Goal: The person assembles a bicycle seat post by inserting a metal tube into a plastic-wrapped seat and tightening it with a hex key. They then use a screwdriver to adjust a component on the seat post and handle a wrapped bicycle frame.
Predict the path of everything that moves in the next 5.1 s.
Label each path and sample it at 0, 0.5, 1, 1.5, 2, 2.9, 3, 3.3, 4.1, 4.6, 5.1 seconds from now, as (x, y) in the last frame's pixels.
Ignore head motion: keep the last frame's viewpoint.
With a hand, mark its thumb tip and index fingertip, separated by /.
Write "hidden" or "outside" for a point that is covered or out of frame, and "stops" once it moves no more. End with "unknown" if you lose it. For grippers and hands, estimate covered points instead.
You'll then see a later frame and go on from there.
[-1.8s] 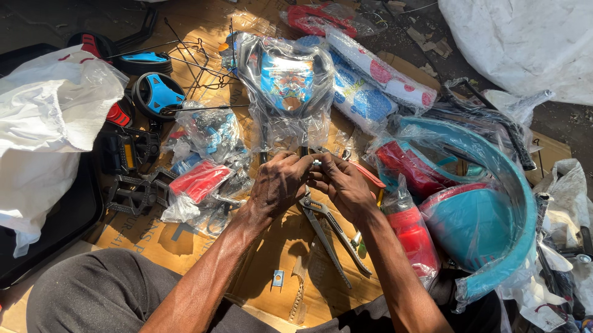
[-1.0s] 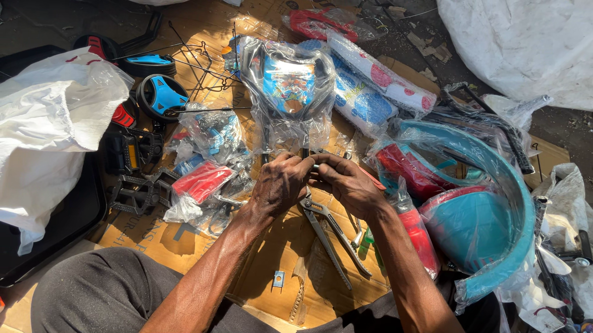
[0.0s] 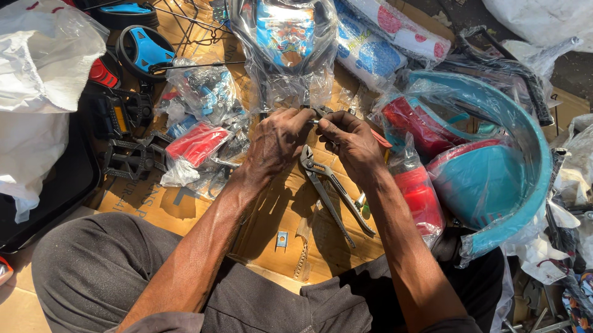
small silver bolt: (314, 121) (306, 123) (304, 123) (301, 125) (297, 119) (303, 108) (310, 111) (309, 122) (287, 119) (304, 121) (296, 117)
left hand: (310, 133)/(310, 108) (308, 131)/(300, 120) (298, 125)/(294, 121) (289, 126)/(294, 111) (295, 131)/(296, 120) (307, 113)/(303, 103) (311, 123)/(308, 101) (310, 124)/(312, 116) (276, 115)/(277, 118) (294, 120)/(294, 118) (294, 121)/(290, 111)
right hand: (326, 122)/(323, 122) (314, 121)/(310, 118) (304, 130)/(303, 119) (303, 133)/(298, 110) (300, 128)/(301, 117) (312, 117)/(304, 114) (320, 120)/(312, 114) (317, 128)/(311, 125) (308, 162)/(306, 158) (311, 130)/(309, 116) (312, 145)/(308, 135)

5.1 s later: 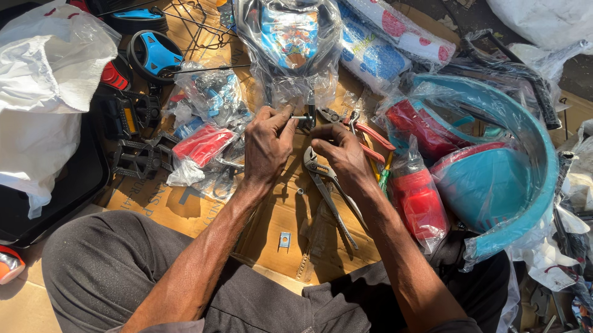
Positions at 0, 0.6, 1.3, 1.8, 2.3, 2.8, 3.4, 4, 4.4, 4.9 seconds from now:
plastic-wrapped black backrest frame with blue panel: (289, 44) (287, 42) (288, 43) (286, 43) (287, 43) (294, 39) (307, 45) (276, 81) (312, 43) (377, 38)
bubble-wrapped bicycle seat with metal post: (541, 60) (541, 60) (541, 60) (541, 60) (541, 60) (541, 60) (541, 60) (538, 40) (499, 57) (421, 90)
small silver bolt: (299, 117) (299, 117) (301, 118) (302, 118) (304, 118) (304, 120) (292, 137) (290, 134) (289, 132) (293, 115)
small silver nut: (299, 191) (308, 162) (319, 122) (312, 118) (314, 118) (312, 124) (311, 130) (309, 127) (308, 126) hidden
left hand: (297, 121)/(293, 111) (297, 118)/(292, 115) (296, 119)/(290, 113) (296, 118)/(291, 113) (297, 119)/(292, 113) (300, 119)/(294, 115) (302, 132)/(296, 125) (315, 130)/(312, 118) (322, 123)/(321, 106) (354, 98)/(347, 95)
right hand: (315, 146)/(311, 136) (309, 148)/(310, 148) (328, 119)/(321, 117) (316, 125)/(313, 112) (321, 104)/(316, 128) (315, 104)/(314, 128) (569, 55)/(562, 69) (551, 47)/(566, 40) unknown

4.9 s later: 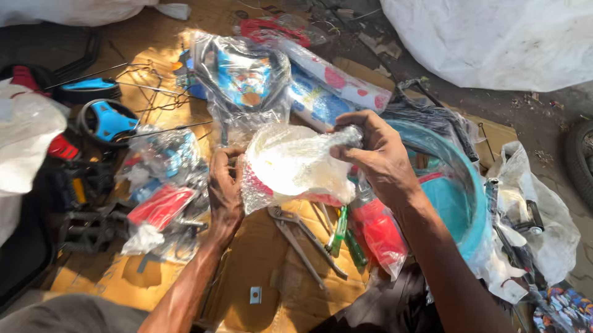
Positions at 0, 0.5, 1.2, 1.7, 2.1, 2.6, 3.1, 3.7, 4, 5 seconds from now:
plastic-wrapped black backrest frame with blue panel: (243, 85) outside stops
bubble-wrapped bicycle seat with metal post: (296, 166) (237, 287) (184, 304) (187, 269) (190, 255) (191, 255) (188, 262) (206, 255) (210, 261) (207, 226)
green-handled screwdriver with yellow shaft: (341, 224) (341, 224) (341, 224) (341, 224) (341, 224) (341, 224) (341, 224) (305, 246) (301, 279) (274, 298)
small silver bolt: (141, 196) (87, 179) stops
left hand: (243, 158)/(236, 153) (260, 231)/(243, 196) (188, 253)/(183, 255) (187, 243)/(182, 232) (186, 246)/(175, 252) (192, 261)/(183, 261) (207, 242)/(199, 219) (224, 239)/(195, 217) (224, 240)/(189, 231) (202, 229)/(181, 185)
right hand: (336, 152)/(337, 123) (257, 241)/(246, 212) (213, 195)/(211, 203) (229, 225)/(224, 213) (235, 216)/(232, 202) (232, 224)/(226, 203) (226, 228)/(214, 213) (289, 256)/(300, 240) outside/(293, 311) outside/(286, 303)

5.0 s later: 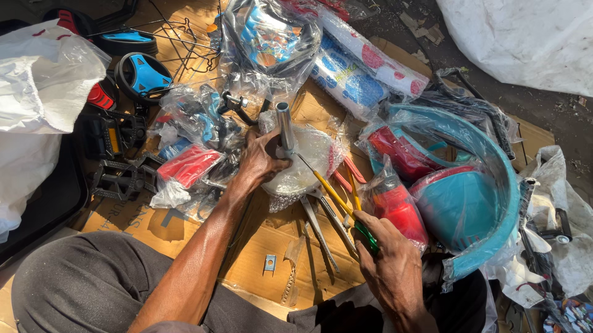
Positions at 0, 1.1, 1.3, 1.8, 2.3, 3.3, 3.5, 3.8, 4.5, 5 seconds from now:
green-handled screwdriver with yellow shaft: (347, 211) (340, 209) (339, 208) (342, 208) (346, 209) (343, 204) (343, 205) (336, 200) (336, 200) (340, 205)
left hand: (290, 165)/(286, 129) (292, 158)/(290, 137) (292, 157)/(290, 136) (293, 160)/(291, 142) (293, 160)/(294, 137) (293, 154)/(293, 137) (292, 153)/(293, 135) (292, 153)/(290, 137) (296, 152)/(292, 133) (295, 154)/(291, 138)
right hand: (355, 235)/(359, 213) (357, 243)/(349, 215) (358, 242)/(348, 214) (356, 221)/(360, 203) (354, 231)/(351, 224) (355, 212)/(346, 212) (356, 210)/(344, 215) (346, 214)/(341, 212) (346, 216)/(348, 207) (355, 211)/(345, 211)

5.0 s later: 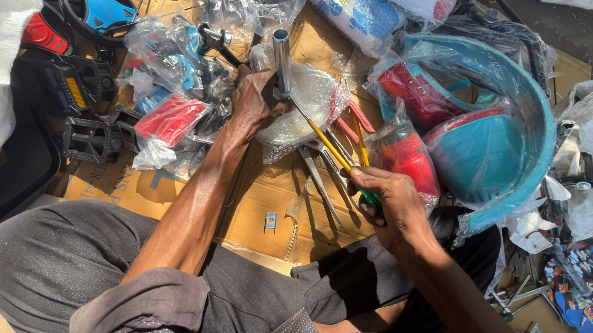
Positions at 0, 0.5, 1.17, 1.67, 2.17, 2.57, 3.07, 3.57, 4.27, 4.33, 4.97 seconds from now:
plastic-wrapped black backrest frame with blue panel: (248, 17) (248, 17) outside outside (227, 1) (237, 19) (225, 51) (249, 72) (275, 49) stops
bubble-wrapped bicycle seat with metal post: (302, 105) (293, 101) (296, 125) outside outside outside outside outside outside outside outside
green-handled screwdriver with yellow shaft: (341, 162) (392, 131) (383, 188) stops
left hand: (289, 103)/(284, 83) (284, 107)/(275, 82) (211, 28)/(208, 12) (255, 53)/(216, 25) (243, 62)/(217, 26) (244, 56)/(225, 28) outside outside outside outside outside
right hand: (358, 171)/(347, 170) (402, 161)/(402, 155) (298, 91)/(305, 79) outside outside outside outside outside outside outside (351, 126)/(350, 124)

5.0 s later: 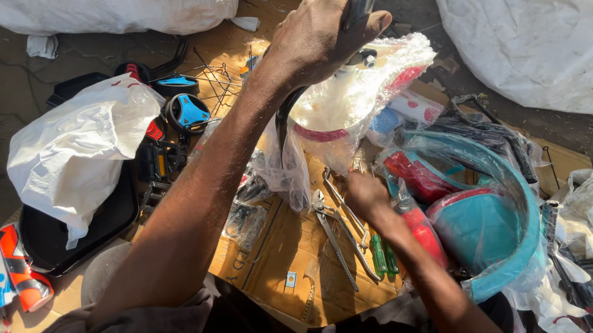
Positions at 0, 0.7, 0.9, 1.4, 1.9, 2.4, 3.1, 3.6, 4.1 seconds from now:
plastic-wrapped black backrest frame with blue panel: (281, 134) (262, 137) (260, 136) (263, 136) (263, 141) stops
bubble-wrapped bicycle seat with metal post: (347, 97) (321, 91) (319, 93) (320, 94) (317, 94) (316, 93) (318, 90) (320, 91) (324, 91)
silver offset ring wrench: (347, 208) (436, 89) (445, 56) (454, 14) (438, 4) (446, 8) (454, 7) (454, 35) (433, 60)
small silver nut: (369, 60) (340, 51) hidden hidden hidden hidden hidden hidden (343, 51)
left hand: (384, 26)/(354, 24) (351, 14)/(327, 22) (348, 8)/(318, 25) (352, 9)/(323, 26) (351, 9)/(321, 29) (354, 8)/(329, 11) (353, 11)/(324, 4) (350, 4)/outside (352, 5)/(326, 2)
right hand: (347, 186)/(346, 184) (427, 90)/(417, 91) (395, 71)/(392, 62) (393, 60)/(390, 56) (393, 57)/(387, 51) (395, 57)/(387, 50) (391, 50)/(389, 48) (389, 65)/(385, 65) (379, 73)/(375, 74)

